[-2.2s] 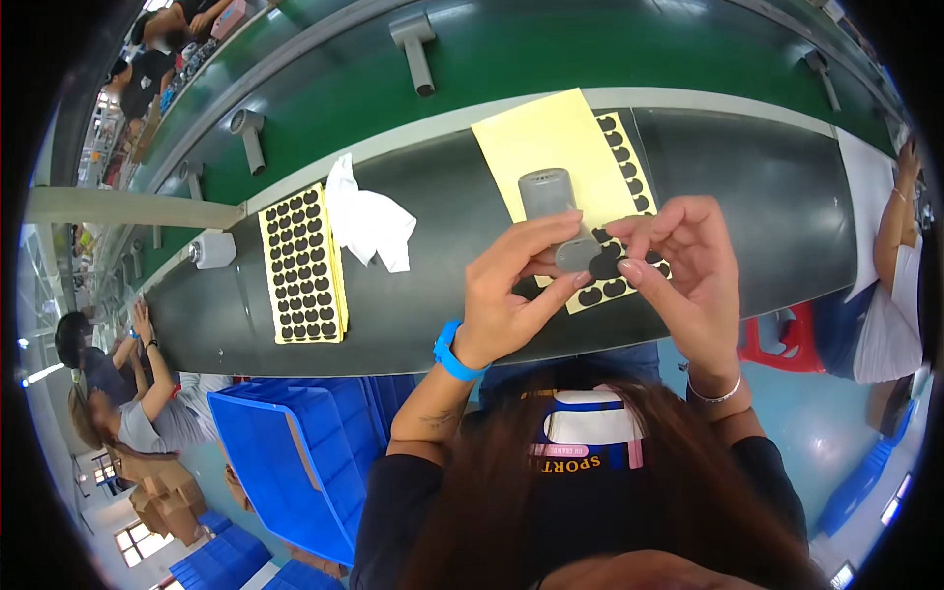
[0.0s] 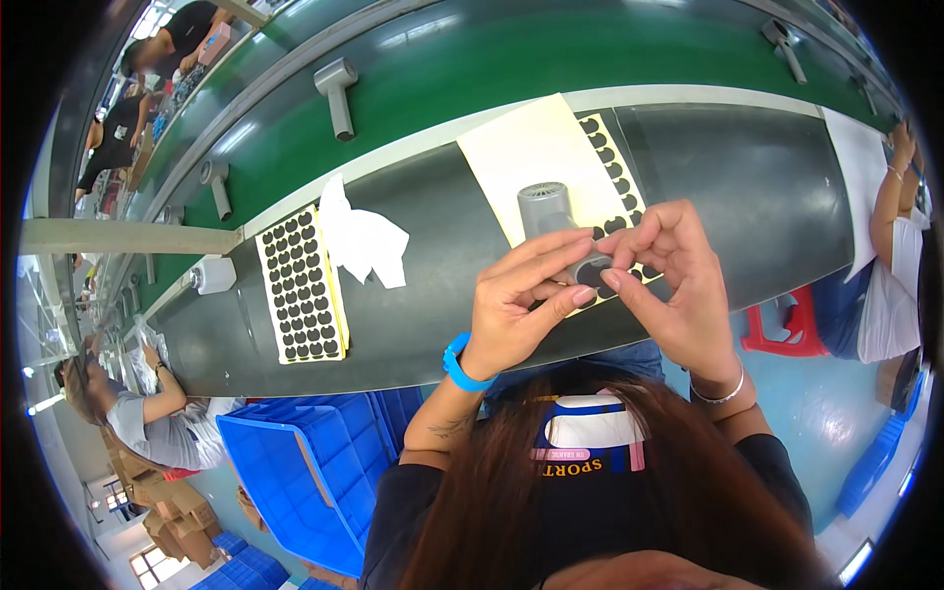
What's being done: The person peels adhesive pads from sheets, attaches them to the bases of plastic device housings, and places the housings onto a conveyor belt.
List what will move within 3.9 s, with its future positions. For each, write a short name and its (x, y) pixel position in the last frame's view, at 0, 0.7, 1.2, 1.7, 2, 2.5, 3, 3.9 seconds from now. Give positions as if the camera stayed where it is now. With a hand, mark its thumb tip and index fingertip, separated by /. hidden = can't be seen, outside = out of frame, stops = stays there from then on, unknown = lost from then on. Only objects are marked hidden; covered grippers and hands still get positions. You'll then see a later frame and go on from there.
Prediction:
grey plastic device housing: (553, 224) (563, 230) (433, 184) (356, 23) (331, 71) stops
black adhesive pad: (593, 274) (606, 279) (461, 213) hidden hidden hidden hidden hidden
left hand: (581, 293)/(586, 244) (592, 294)/(598, 250) (474, 219)/(467, 170) (487, 62)/(486, 56) (470, 78)/(470, 63) (531, 158)/(535, 148) (550, 183)/(551, 168) (554, 211)/(534, 164)
right hand: (612, 276)/(638, 239) (632, 275)/(656, 232) (570, 255)/(578, 202) (597, 198)/(596, 188) (604, 198)/(602, 188) (600, 189)/(600, 179) (591, 190)/(597, 184) (612, 253)/(661, 194)

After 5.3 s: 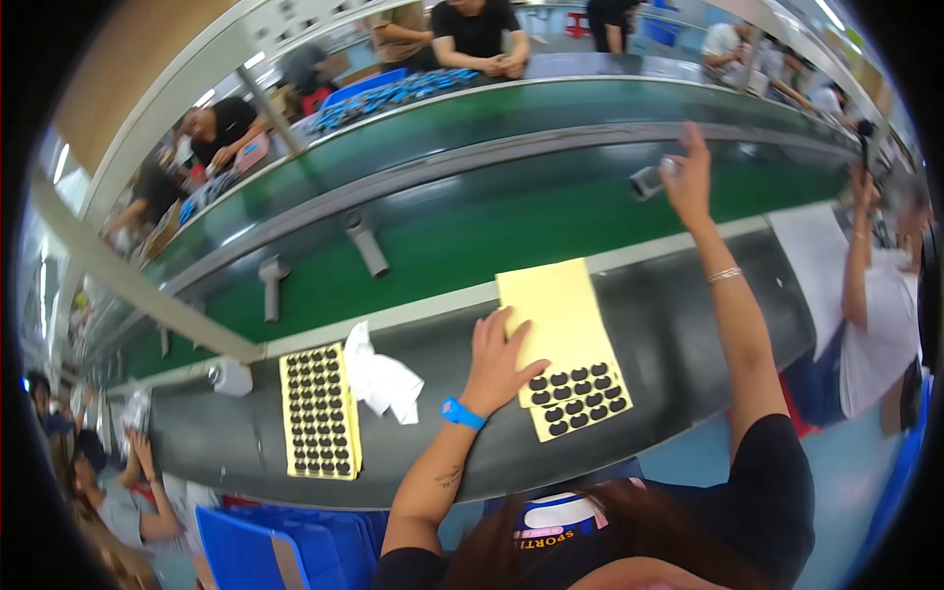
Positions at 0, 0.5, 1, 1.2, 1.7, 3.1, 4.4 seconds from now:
grey plastic device housing: (652, 180) (540, 343) (542, 372) (543, 376) (546, 375) (543, 375) (556, 375)
black adhesive pad: hidden hidden (590, 391) (584, 405) (574, 412) (570, 411) (578, 411)
left hand: (544, 362)/(527, 325) (570, 378)/(554, 327) (558, 407)/(551, 371) (564, 419)/(556, 379) (566, 429)/(565, 387) (564, 424)/(565, 387) (569, 416)/(575, 389)
right hand: (665, 170)/(686, 127) (568, 376)/(552, 348) (609, 389)/(611, 381) (598, 401)/(609, 372) (591, 409)/(610, 374) (588, 409)/(606, 378) (596, 403)/(612, 373)

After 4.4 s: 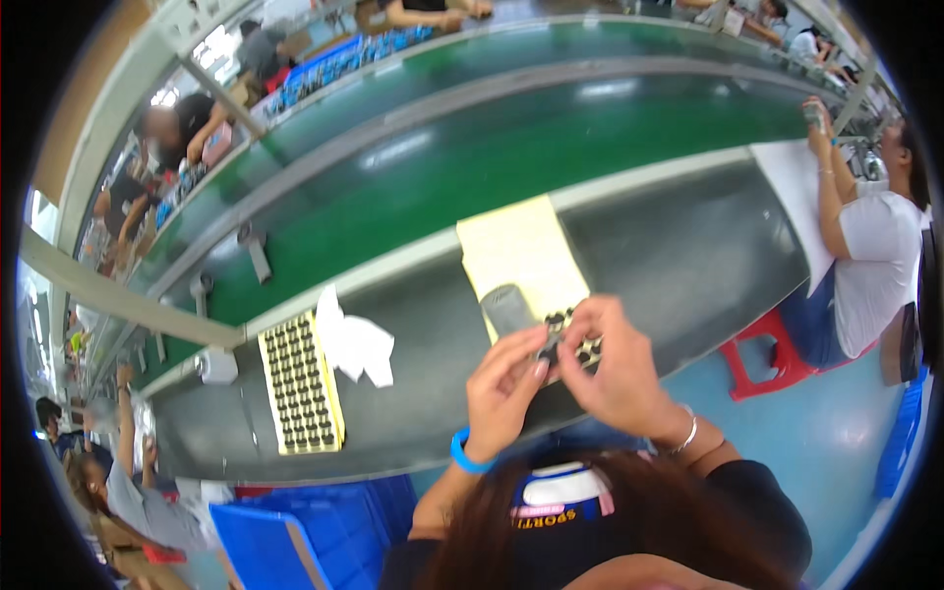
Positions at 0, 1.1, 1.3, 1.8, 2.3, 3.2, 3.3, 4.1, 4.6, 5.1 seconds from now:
grey plastic device housing: (515, 317) (522, 277) (492, 267) (411, 119) (413, 142) (315, 238) stops
black adhesive pad: (547, 355) (503, 343) (465, 335) (446, 179) (445, 210) hidden hidden hidden hidden hidden
black adhesive pad: hidden hidden hidden hidden hidden (505, 316) (505, 316) (512, 321) (522, 270) (600, 268)
yellow backing sheet with rows of black pads: (580, 358) (580, 358) (580, 358) (580, 358) (580, 358) (580, 358) (580, 358) (580, 358) (580, 358) (549, 354)
left hand: (539, 362)/(542, 332) (507, 346)/(501, 305) (479, 336)/(473, 303) (456, 181)/(453, 166) (457, 210)/(453, 199) (487, 284)/(490, 258) (505, 322)/(503, 273) (524, 348)/(509, 288) (525, 352)/(510, 289) (522, 344)/(507, 282)
right hand: (565, 346)/(578, 312) (515, 324)/(508, 319) (521, 308)/(517, 289) (520, 323)/(516, 293) (521, 320)/(516, 292) (550, 287)/(541, 273) (548, 295)/(540, 284) (522, 317)/(523, 313) (535, 270)/(536, 262) (586, 355)/(603, 270)

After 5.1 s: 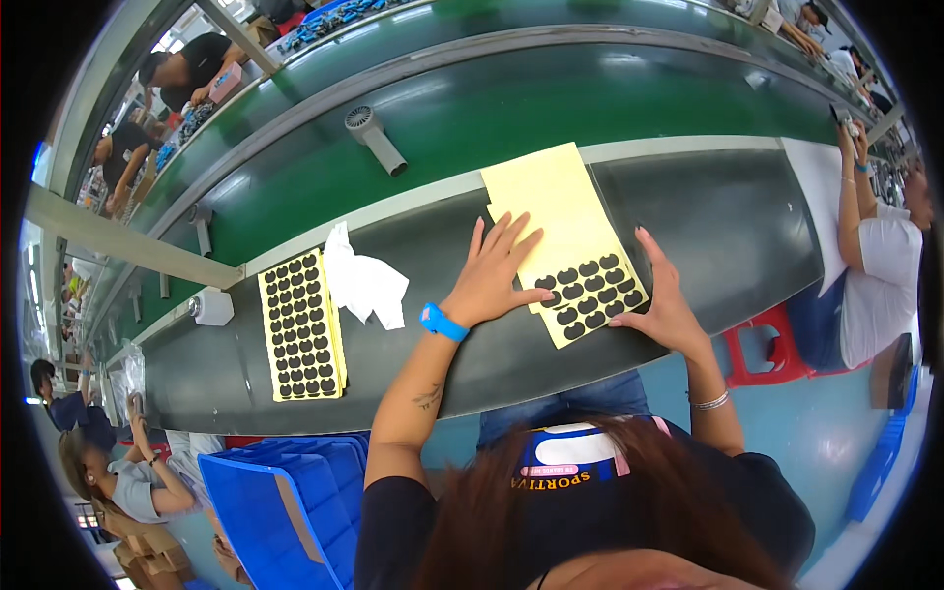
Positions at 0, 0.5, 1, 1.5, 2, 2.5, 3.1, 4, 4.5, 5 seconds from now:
black adhesive pad: (642, 230) (639, 233) (637, 236) (611, 228) (598, 215) (600, 218) (603, 221) (600, 222) (576, 182) (567, 233)
yellow backing sheet with rows of black pads: (592, 310) (588, 309) (588, 312) (581, 321) (572, 312) stops
left hand: (550, 298)/(542, 231) (554, 321)/(550, 254) (542, 287)/(518, 234) (515, 242)/(493, 216) (499, 227)/(485, 198) unknown
right hand: (615, 318)/(644, 232) (601, 316)/(635, 247) (605, 308)/(642, 235) (595, 316)/(616, 246) (590, 296)/(607, 235) (595, 285)/(612, 232) (599, 282)/(613, 233) (595, 282)/(604, 237) (586, 207)/(588, 185) (577, 233)/(578, 230)

